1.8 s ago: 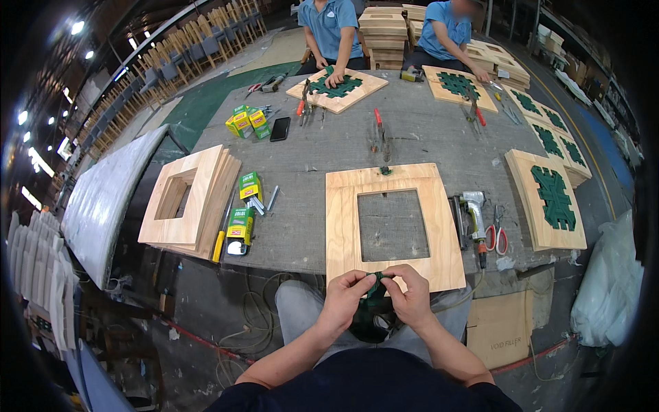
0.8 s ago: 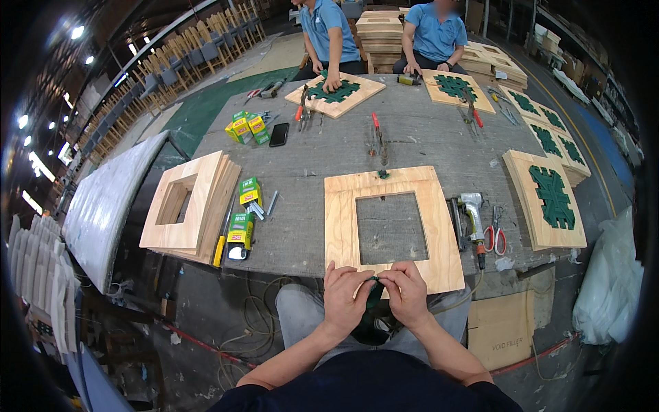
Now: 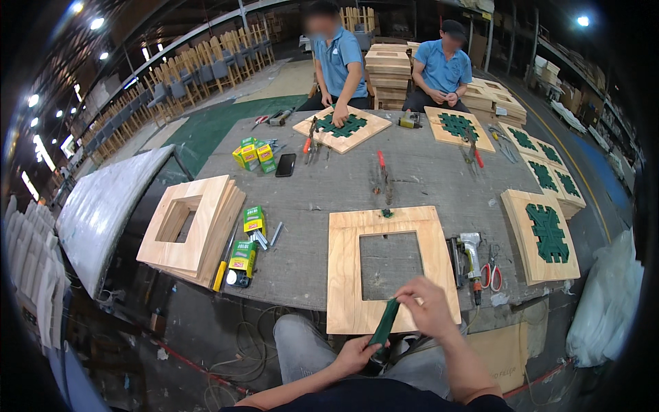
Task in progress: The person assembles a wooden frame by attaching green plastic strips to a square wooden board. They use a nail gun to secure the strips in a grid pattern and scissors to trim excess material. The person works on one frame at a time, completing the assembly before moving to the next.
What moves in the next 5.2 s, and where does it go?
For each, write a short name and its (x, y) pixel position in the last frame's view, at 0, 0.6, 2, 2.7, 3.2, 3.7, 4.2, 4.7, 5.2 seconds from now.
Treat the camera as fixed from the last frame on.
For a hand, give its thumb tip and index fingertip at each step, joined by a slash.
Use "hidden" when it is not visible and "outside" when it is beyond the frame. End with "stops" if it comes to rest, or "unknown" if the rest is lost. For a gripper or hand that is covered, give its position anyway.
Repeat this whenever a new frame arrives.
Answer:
green webbing strap: (385, 323) (381, 287) (372, 284) (375, 282) (381, 284) stops
pneumatic staple gun: (467, 257) (467, 257) (467, 257) (476, 259) (399, 238) (388, 238) (383, 238) stops
left hand: (381, 345)/(387, 341) (361, 330)/(361, 320) (366, 246)/(363, 231) (370, 247)/(367, 230) (374, 249)/(371, 230) (374, 248)/(370, 231) (372, 251)/(370, 241) stops
right hand: (400, 298)/(401, 294) (375, 231)/(377, 229) (449, 229)/(453, 229) (470, 240)/(478, 236) (386, 224)/(391, 222) (375, 225)/(380, 225) (371, 227)/(376, 227) stops

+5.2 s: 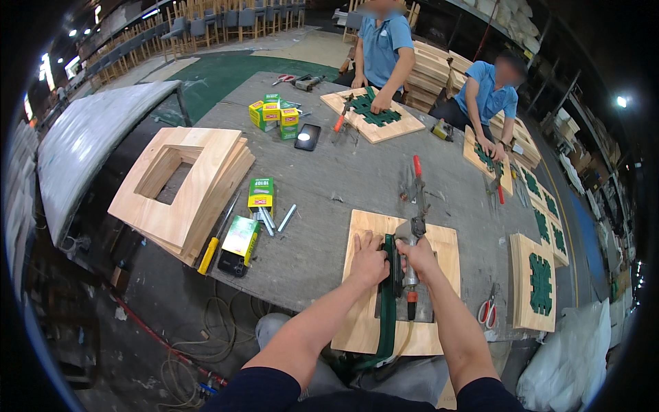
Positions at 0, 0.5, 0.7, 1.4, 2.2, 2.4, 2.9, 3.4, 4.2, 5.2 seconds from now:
green webbing strap: (388, 301) (389, 302) (392, 300) (375, 295) (388, 299) (384, 296) stops
pneumatic staple gun: (410, 255) (418, 263) (442, 276) (459, 281) (467, 289) stops
left hand: (385, 262)/(385, 256) (387, 262)/(387, 258) (369, 267)/(376, 262) (378, 363)/(375, 364) (367, 354)/(395, 332) (369, 354)/(398, 331) (363, 351)/(393, 339) (363, 350)/(391, 340) (363, 373)/(355, 365) (371, 348)/(376, 333)
right hand: (396, 241)/(399, 243) (407, 244)/(410, 244) (437, 244)/(433, 248) (463, 272)/(467, 272) (376, 349)/(367, 356) (372, 355)/(366, 362) (373, 366)/(367, 373) (373, 367)/(368, 375) (359, 357)/(361, 360) (471, 288)/(477, 289)

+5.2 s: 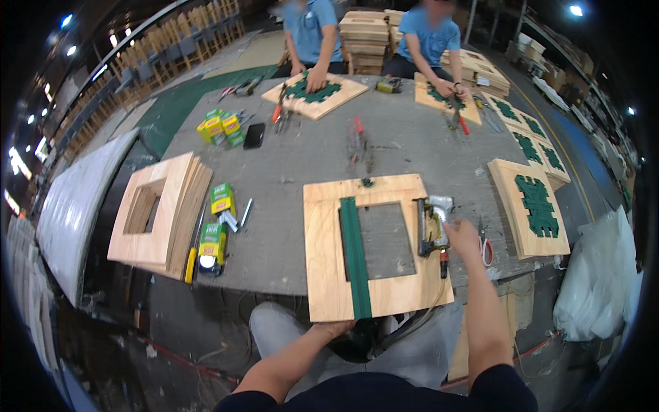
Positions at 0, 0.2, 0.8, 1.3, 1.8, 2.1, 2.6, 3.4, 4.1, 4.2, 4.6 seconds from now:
green webbing strap: (355, 257) (354, 254) (365, 254) (365, 252) (366, 249) (365, 243) (365, 253) (357, 240) (357, 238) (357, 238) (351, 238)
pneumatic staple gun: (438, 225) (429, 222) (394, 301) (365, 315) (357, 320) (350, 323) (385, 326) (364, 318) (349, 317) (349, 317) (414, 299)
left hand: (361, 313)/(361, 296) (358, 310)/(358, 293) (362, 308)/(361, 292) (363, 309)/(363, 293) (365, 307)/(363, 293) (365, 308)/(363, 296) (377, 323)/(380, 329) (354, 250)/(362, 263) (355, 249)/(363, 262) (355, 249)/(362, 262) (350, 252)/(354, 266)
right hand: (446, 223)/(456, 223) (426, 216)/(432, 218) (400, 281)/(406, 280) (369, 302)/(373, 294) (363, 304)/(368, 300) (355, 307)/(363, 301) (391, 300)/(400, 296) (364, 298)/(372, 295) (354, 304)/(361, 299) (353, 304)/(360, 298) (417, 266)/(416, 271)

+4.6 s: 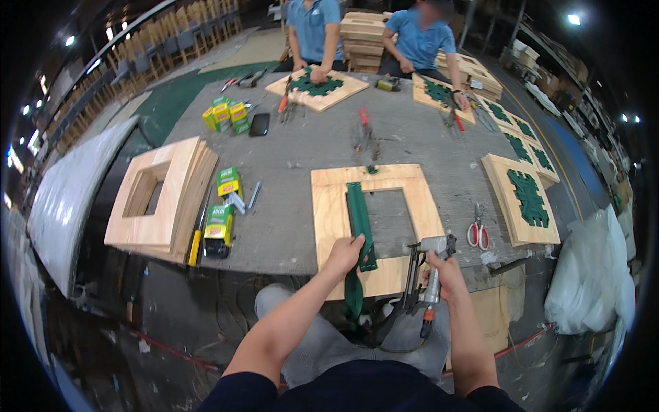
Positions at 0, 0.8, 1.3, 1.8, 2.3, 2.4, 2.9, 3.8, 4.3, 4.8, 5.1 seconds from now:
green webbing strap: hidden hidden hidden hidden hidden hidden (359, 331) (334, 329) (339, 259) (277, 244) (396, 238)
pneumatic staple gun: (430, 273) (474, 239) (474, 239) (474, 239) (474, 239) (474, 239) (474, 239) (457, 233) stops
red-handled scissors: (478, 230) (479, 224) (496, 227) (407, 265) (394, 267) (388, 270) (487, 235) (483, 239) stops
left hand: (363, 236)/(366, 251) (371, 280)/(358, 288) (362, 256)/(365, 267) (357, 240)/(361, 254) (356, 246)/(361, 260) (363, 249)/(367, 263) (344, 309)/(350, 318) (335, 306)/(334, 307) (336, 246)/(336, 232) (106, 204)/(123, 157) (285, 309)/(295, 284)
right hand: (427, 250)/(426, 256) (459, 229)/(464, 240) (483, 227)/(490, 217) (412, 277)/(412, 258) (399, 276)/(396, 261) (392, 277)/(388, 261) (478, 236)/(487, 229) (458, 227)/(466, 219) (374, 312)/(364, 295) (356, 270)/(351, 273) (424, 225)/(421, 222)

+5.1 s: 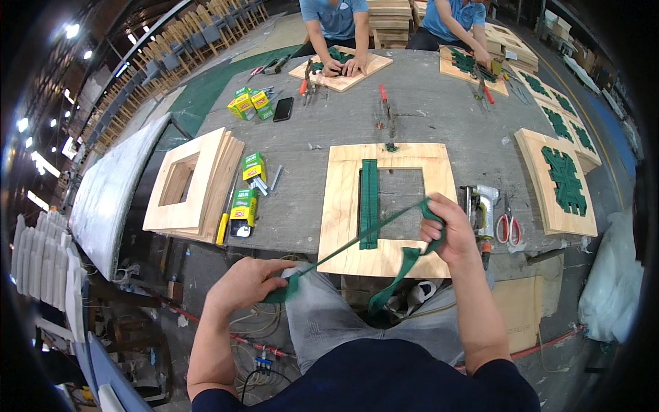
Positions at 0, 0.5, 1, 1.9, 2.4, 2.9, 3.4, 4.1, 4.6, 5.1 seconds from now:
green webbing strap: (396, 218) (380, 278) (376, 258) (403, 265) (408, 270) (413, 259) (412, 232) (416, 224) stops
left hand: (284, 285)/(296, 262) (359, 251)/(380, 251) (384, 259)/(395, 267) (398, 258)/(399, 261) (406, 262)/(404, 254) (413, 240)/(410, 235) (404, 187)/(402, 184) (412, 182)/(410, 165) stops
right hand: (429, 206)/(426, 202) (389, 295)/(384, 288) (405, 271)/(390, 276) (413, 264)/(417, 249) (420, 263)/(422, 256) (427, 239)/(428, 234) (416, 182)/(417, 181) (414, 164)/(416, 163) (488, 201)/(492, 204) (485, 206)/(488, 204)

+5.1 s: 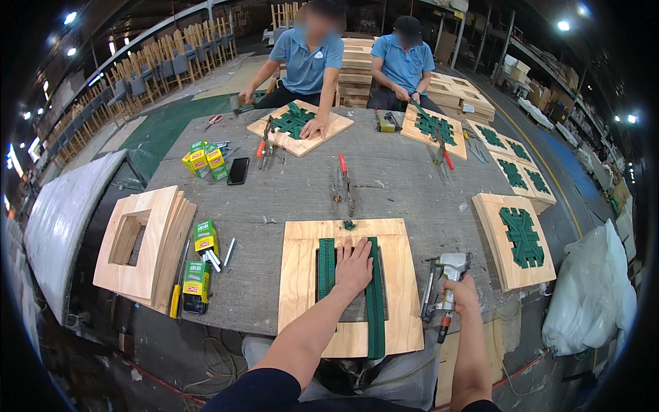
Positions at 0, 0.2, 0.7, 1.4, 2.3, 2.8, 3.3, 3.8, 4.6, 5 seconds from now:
pneumatic staple gun: (447, 284) (442, 275) (394, 252) (393, 252) (383, 256) (392, 253) (423, 261) (437, 274) (454, 285) (454, 285)
left hand: (373, 257)/(370, 239) (372, 259)/(369, 241) (373, 259)/(371, 240) (374, 260)/(373, 242) (371, 264)/(370, 258) (371, 264)/(370, 257) (368, 257)/(369, 250) (376, 308)/(359, 297) (375, 374)/(373, 378) (362, 355)/(383, 329)
right hand: (444, 279)/(448, 276) (436, 257)/(439, 259) (380, 237)/(384, 240) (378, 240)/(383, 237) (370, 246)/(376, 241) (377, 242)/(383, 240) (416, 241)/(416, 245) (441, 263)/(451, 258) (375, 327)/(365, 334) (374, 341)/(366, 350)

